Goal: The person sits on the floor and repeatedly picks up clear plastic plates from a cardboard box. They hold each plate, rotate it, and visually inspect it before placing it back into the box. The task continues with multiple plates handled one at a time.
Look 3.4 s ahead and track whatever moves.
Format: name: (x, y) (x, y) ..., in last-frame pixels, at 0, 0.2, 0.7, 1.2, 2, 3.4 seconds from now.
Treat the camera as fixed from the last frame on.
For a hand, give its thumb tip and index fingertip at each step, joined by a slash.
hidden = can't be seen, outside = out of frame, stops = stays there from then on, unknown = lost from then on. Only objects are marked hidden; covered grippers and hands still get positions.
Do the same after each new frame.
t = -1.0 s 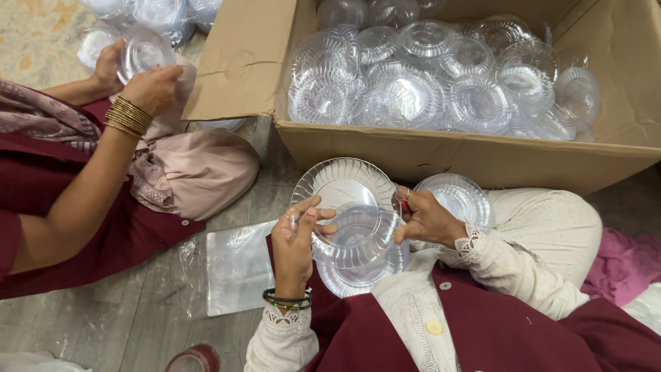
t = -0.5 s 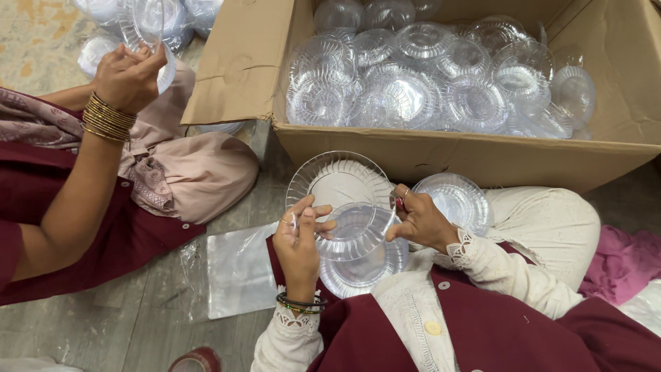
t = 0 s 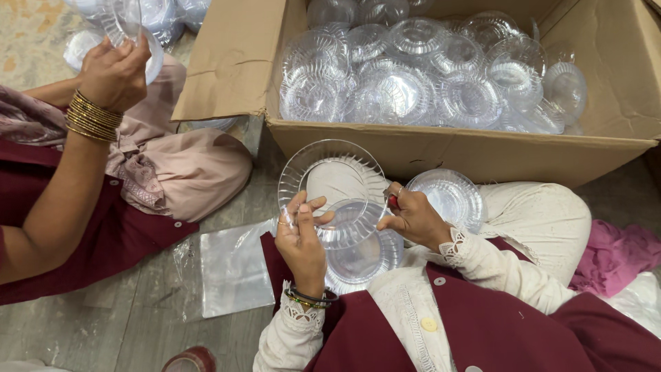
clear plastic plate: (333, 193) (333, 193) (332, 187) (331, 181) (318, 174) (318, 222)
small red-handled cutter: (391, 199) (392, 196) (388, 198) (386, 196) (370, 194) (369, 198)
left hand: (305, 208)/(305, 195) (305, 208)/(303, 194) (313, 211)/(307, 195) (317, 206)/(304, 190) (314, 203)/(298, 190) (282, 210)/(287, 207)
right hand: (378, 231)/(395, 204) (377, 235)/(393, 200) (372, 228)/(392, 200) (367, 224)/(390, 201) (353, 215)/(371, 189) (370, 234)/(374, 200)

